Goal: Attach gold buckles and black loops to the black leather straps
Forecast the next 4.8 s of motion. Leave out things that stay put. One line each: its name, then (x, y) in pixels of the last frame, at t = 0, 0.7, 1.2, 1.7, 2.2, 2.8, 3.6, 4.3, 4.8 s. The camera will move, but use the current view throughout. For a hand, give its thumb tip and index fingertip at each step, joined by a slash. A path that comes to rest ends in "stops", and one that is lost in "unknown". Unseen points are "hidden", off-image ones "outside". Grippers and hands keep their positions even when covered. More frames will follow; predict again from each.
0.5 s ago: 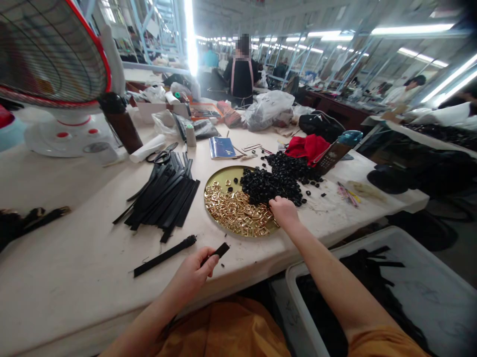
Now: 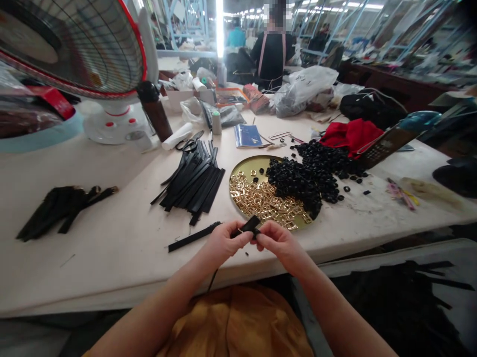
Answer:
black leather strap: (242, 230) (243, 233) (233, 235) (238, 241) (237, 240) (236, 243) (240, 241) (243, 248) (241, 249)
gold buckle: (240, 231) hidden hidden hidden (230, 243) (231, 246) hidden hidden (240, 244)
small black loop: (256, 232) (254, 237) (251, 234) (252, 236) (251, 239) (245, 244) (251, 237) (251, 246) (246, 247)
left hand: (253, 233)/(251, 235) (243, 236)/(240, 248) (240, 237)/(239, 246) (241, 244)/(241, 249) (242, 244)/(241, 248) (240, 249)/(241, 245) (241, 244)/(242, 251) (246, 249)/(246, 258) (243, 254)/(244, 242)
right hand: (256, 238)/(260, 242) (256, 242)/(255, 239) (251, 238)/(255, 233) (251, 240)/(252, 239) (252, 240)/(253, 240) (244, 249)/(241, 247) (253, 239)/(252, 239) (253, 245)/(252, 242) (247, 250)/(244, 247)

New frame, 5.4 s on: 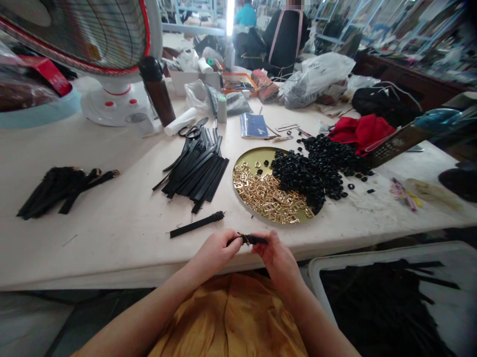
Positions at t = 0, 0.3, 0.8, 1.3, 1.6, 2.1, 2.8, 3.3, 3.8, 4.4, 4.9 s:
black leather strap: (246, 238) (241, 243) (246, 239) (243, 246) (243, 243) (240, 246) (235, 246) (223, 242) (211, 228) (204, 227) (204, 227)
gold buckle: (244, 238) (245, 241) (258, 238) (259, 243) (262, 240) (258, 249) (250, 238) (241, 238) (239, 225) (245, 227) (246, 226)
small black loop: (251, 239) (251, 240) (251, 241) (249, 242) (248, 243) (247, 243) (245, 243) (237, 241) (231, 227) (240, 226) (240, 226)
left hand: (243, 239)/(240, 251) (246, 242)/(243, 251) (247, 244)/(244, 251) (246, 250)/(247, 254) (236, 248)/(240, 251) (241, 254)/(244, 258) (236, 250)/(235, 258) (228, 243)/(224, 252) (214, 226)/(215, 222) (210, 183)/(206, 181) (213, 192)/(216, 187)
right hand: (268, 233)/(253, 235) (248, 246)/(245, 242) (256, 241)/(258, 245) (248, 246)/(249, 241) (252, 239)/(254, 238) (245, 248)/(244, 248) (251, 238)/(248, 237) (241, 236)/(238, 234) (237, 224)/(237, 219) (249, 226)/(246, 222) (310, 204)/(307, 202)

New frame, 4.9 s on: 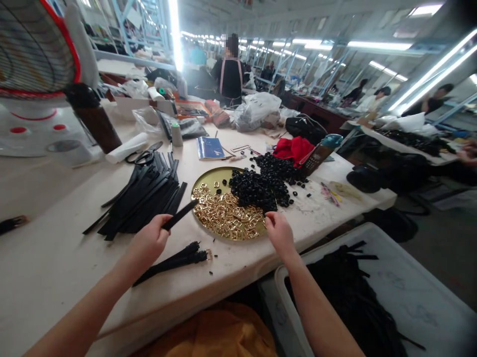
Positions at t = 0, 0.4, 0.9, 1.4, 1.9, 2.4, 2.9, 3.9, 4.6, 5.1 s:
black leather strap: (177, 216) (197, 263) (207, 252) (204, 258) (209, 264) (207, 260) (196, 260) (187, 253) (197, 266) (203, 261)
small black loop: hidden hidden (224, 240) (218, 248) (214, 260) (204, 267) hidden hidden (200, 265) hidden
left hand: (166, 225)/(171, 218) (199, 263)/(204, 259) (206, 255)/(206, 260) (203, 262)/(200, 276) (208, 264)/(205, 283) (205, 273)/(210, 254) (199, 263)/(198, 271) (198, 255)/(199, 258) (196, 273)/(197, 286) (203, 271)/(201, 278)
right hand: (266, 219)/(263, 217) (264, 213)/(264, 214) (222, 245)/(226, 240) (220, 250)/(221, 243) (216, 261)/(215, 258) (211, 260)/(208, 263) (238, 213)/(240, 217) (195, 275)/(196, 247) (211, 254)/(208, 249) (205, 262)/(206, 267)

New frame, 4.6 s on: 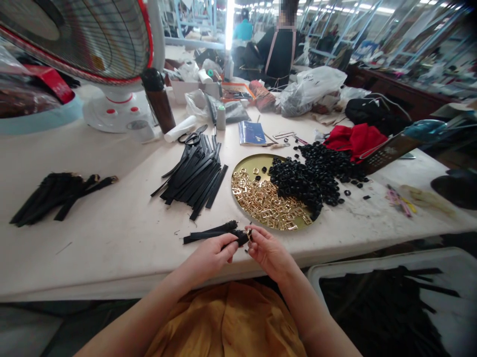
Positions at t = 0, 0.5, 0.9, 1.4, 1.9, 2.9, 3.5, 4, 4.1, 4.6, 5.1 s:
black leather strap: (238, 239) (244, 237) (247, 242) (253, 239) (249, 233) (240, 241) (244, 245) (242, 254) (242, 256) (236, 257) (239, 259)
gold buckle: (250, 235) (240, 238) (241, 240) (242, 240) hidden hidden (243, 239) (251, 252) (253, 250) (261, 250) (257, 258)
small black loop: (241, 239) hidden hidden hidden hidden hidden hidden hidden hidden (244, 256) (243, 260)
small black loop: hidden hidden hidden hidden (303, 200) (251, 237) (250, 245) (253, 260) (254, 257) hidden hidden
left hand: (238, 244)/(237, 256) (245, 244)/(241, 250) (245, 245)/(239, 251) (252, 243)/(250, 240) (254, 236)/(249, 243) (247, 242)/(251, 246) (246, 246)/(244, 235) (249, 257)/(247, 256) (248, 259)/(245, 259) (242, 262)/(247, 257) (241, 265)/(249, 261)
right hand: (253, 232)/(248, 227) (246, 237)/(245, 242) (244, 243)/(245, 244) (286, 221)/(281, 223) (302, 201)/(302, 203) (252, 238)/(246, 226) (253, 239)/(250, 243) (253, 256)/(251, 260) (256, 252)/(253, 256) (247, 251)/(248, 247) (247, 260)/(243, 260)

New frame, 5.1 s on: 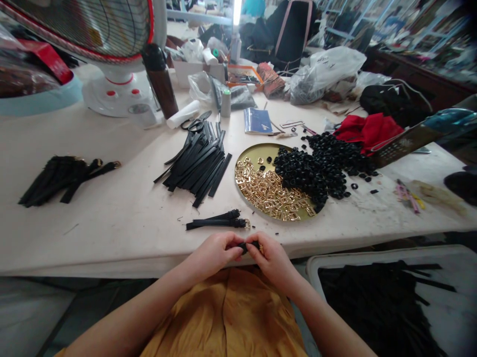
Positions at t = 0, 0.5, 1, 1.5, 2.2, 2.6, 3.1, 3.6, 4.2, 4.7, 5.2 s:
black leather strap: (241, 246) (242, 253) (245, 257) (236, 254) (232, 252) (229, 229) (210, 222) stops
black leather strap: hidden hidden hidden hidden hidden hidden hidden (245, 222) (237, 255) (234, 256) (241, 228)
gold buckle: (259, 246) (267, 249) (266, 256) (257, 256) (260, 252) (252, 235) (244, 217) (239, 214) stops
small black loop: (244, 247) (247, 251) (248, 256) (242, 253) (243, 253) (237, 229) (232, 221) hidden hidden hidden hidden
small black loop: hidden hidden hidden hidden (247, 253) (242, 238) (236, 222) hidden hidden hidden hidden
left hand: (242, 252)/(251, 249) (241, 251)/(243, 256) (242, 255)/(238, 271) (244, 259)/(241, 267) (242, 258)/(238, 267) (234, 233)/(232, 239) (203, 179)/(202, 180) (232, 231)/(235, 229) (257, 237)/(264, 226) (255, 237)/(264, 227) (247, 232)/(254, 222)
right hand: (249, 247)/(245, 247) (253, 250)/(252, 250) (252, 254)/(250, 255) (248, 252)/(243, 247) (249, 246)/(244, 241) (242, 227)/(238, 223) (240, 215)/(238, 210) (269, 211)/(267, 209) (317, 198)/(317, 198) (273, 217)/(269, 211) (267, 222)/(265, 216)

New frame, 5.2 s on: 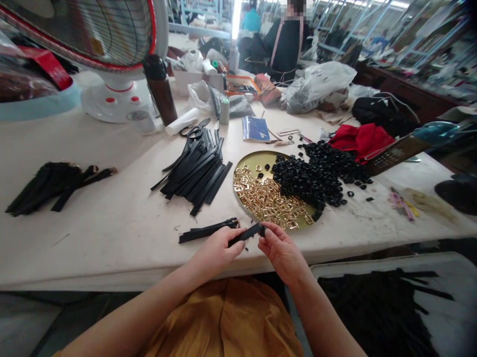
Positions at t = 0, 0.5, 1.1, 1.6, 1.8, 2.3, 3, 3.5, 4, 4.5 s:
black leather strap: (240, 238) (246, 245) (244, 252) (245, 240) (243, 236) (233, 232) (233, 229) (243, 236) (250, 237) (249, 238)
gold buckle: hidden hidden hidden hidden hidden hidden (249, 230) (255, 228) (244, 239) (239, 242)
small black loop: (262, 230) (253, 242) (256, 245) hidden hidden hidden hidden (249, 233) hidden hidden
left hand: (246, 243)/(253, 231) (248, 247)/(250, 257) (243, 257)/(247, 257) (246, 243)/(247, 230) (244, 242)/(247, 235) (239, 233)/(238, 239) (250, 227)/(247, 233) (244, 238)/(245, 246) (245, 246)/(247, 253) (248, 246)/(242, 258)
right hand: (266, 231)/(264, 225) (254, 244)/(252, 238) (254, 251)/(255, 248) (243, 246)/(243, 247) (250, 243)/(247, 237) (281, 194)/(278, 188) (248, 236)/(249, 227) (260, 228)/(260, 224) (250, 238)/(248, 236) (251, 239)/(250, 244)

